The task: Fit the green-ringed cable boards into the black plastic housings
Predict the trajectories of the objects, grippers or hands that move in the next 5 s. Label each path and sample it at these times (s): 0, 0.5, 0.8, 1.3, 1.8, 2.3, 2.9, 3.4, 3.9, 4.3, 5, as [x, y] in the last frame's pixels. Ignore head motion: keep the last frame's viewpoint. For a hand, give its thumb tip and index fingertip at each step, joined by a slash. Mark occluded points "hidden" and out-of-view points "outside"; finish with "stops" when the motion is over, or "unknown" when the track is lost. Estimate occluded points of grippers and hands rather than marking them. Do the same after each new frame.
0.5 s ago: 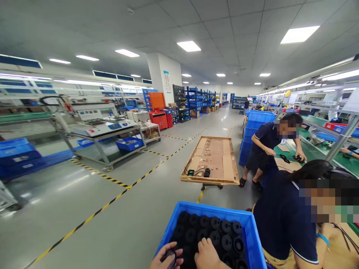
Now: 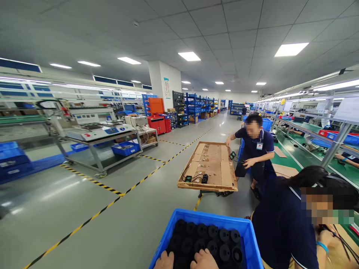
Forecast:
bunch of black plastic housings: hidden hidden hidden [172, 267] [180, 266] [179, 267] [177, 268] outside outside outside hidden
right hand: outside [231, 259]/[229, 260] [233, 255]/[234, 251] [224, 263]/[225, 257] [222, 248]/[227, 250] [237, 242]/[234, 240] [230, 240]/[234, 236] outside outside outside outside

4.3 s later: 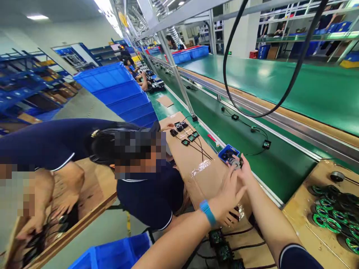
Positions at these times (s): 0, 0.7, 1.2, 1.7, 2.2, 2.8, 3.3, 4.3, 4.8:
bunch of black plastic housings: [236, 161] [222, 158] hidden hidden hidden hidden hidden hidden hidden
left hand: [243, 192]/[241, 173] outside outside outside outside outside outside outside outside
right hand: [241, 156]/[234, 158] [231, 148]/[230, 150] outside outside outside outside outside outside outside

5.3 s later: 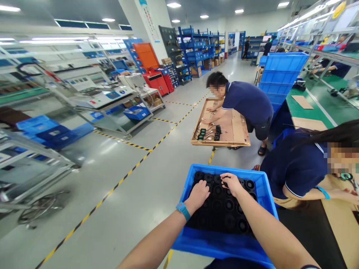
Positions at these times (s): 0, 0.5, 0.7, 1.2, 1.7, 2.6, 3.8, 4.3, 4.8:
bunch of black plastic housings: hidden hidden [196, 184] [191, 184] [196, 185] hidden [178, 203] [176, 203] [275, 241]
bunch of black plastic housings: hidden hidden hidden hidden hidden [216, 177] hidden hidden [279, 260]
left hand: [209, 193]/[208, 193] [210, 190]/[206, 190] [200, 178]/[200, 183] [192, 175]/[195, 173] [200, 178]/[202, 178] [200, 175]/[201, 175] [185, 196]/[184, 200] [183, 199]/[183, 200] [279, 247]/[276, 251]
right hand: [223, 179]/[221, 177] [217, 184]/[217, 181] [218, 184]/[218, 179] [217, 184]/[218, 181] [217, 180]/[219, 179] [217, 170]/[214, 169] [210, 182]/[208, 179] [203, 186]/[206, 182] [278, 238]/[269, 242]

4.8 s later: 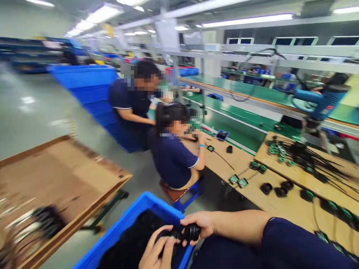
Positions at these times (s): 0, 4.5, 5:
cable board with green-ringed housing: hidden [332, 239] [341, 248]
right hand: [180, 223]/[181, 234] [318, 245]/[328, 239] outside

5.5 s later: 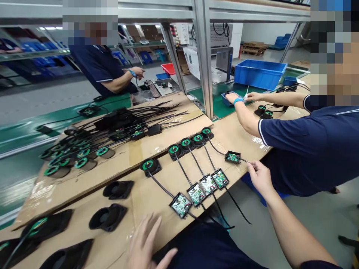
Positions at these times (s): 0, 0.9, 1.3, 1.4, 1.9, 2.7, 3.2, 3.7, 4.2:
cable board with green-ringed housing: [180, 205] [191, 187] [187, 192] [191, 188] [197, 178] [202, 188] stops
cable board with green-ringed housing: [196, 194] [204, 183] [202, 185] [205, 180] [211, 171] [213, 176] stops
cable board with green-ringed housing: [208, 185] [214, 177] [213, 178] [216, 174] [221, 164] [224, 168] stops
cable board with green-ringed housing: [220, 179] [227, 173] [225, 173] [228, 169] [233, 159] [236, 156] [241, 153] [240, 155] [239, 156]
cable board with green-ringed housing: [233, 158] [238, 144] stops
left hand: [173, 237]/[166, 212] [198, 202]/[192, 175] [189, 207]/[180, 175] [193, 203]/[187, 170] [202, 194]/[194, 163] [173, 161]/[169, 151] [180, 155]/[176, 146] [179, 159]/[173, 146] [180, 158]/[173, 146]
right hand: [248, 164]/[246, 165] [225, 185]/[229, 163] [226, 182]/[228, 164] [229, 178]/[231, 161] [237, 164]/[237, 151] [236, 158]/[236, 151] [239, 159]/[240, 153] [240, 162]/[240, 156] [242, 159]/[241, 158]

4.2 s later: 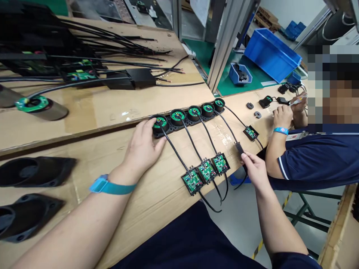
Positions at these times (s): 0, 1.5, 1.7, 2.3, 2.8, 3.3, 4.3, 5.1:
black plastic housing: [27, 215] [25, 209] [18, 206] outside outside [29, 217] [20, 232] [15, 228]
green-ringed cylinder with cable board: [42, 108] [42, 108] [42, 108] [20, 100] outside [32, 221] outside outside
cable board with green-ringed housing: [192, 181] [199, 172] [187, 186] stops
left hand: [165, 138]/[155, 118] [48, 213]/[15, 193] [13, 223]/outside [18, 219]/outside outside [42, 232]/outside outside [27, 239]/outside
right hand: [242, 154]/[239, 152] [196, 175]/[198, 162] [90, 152]/[85, 130] [11, 108]/[29, 92] outside [3, 244]/[50, 193] outside outside

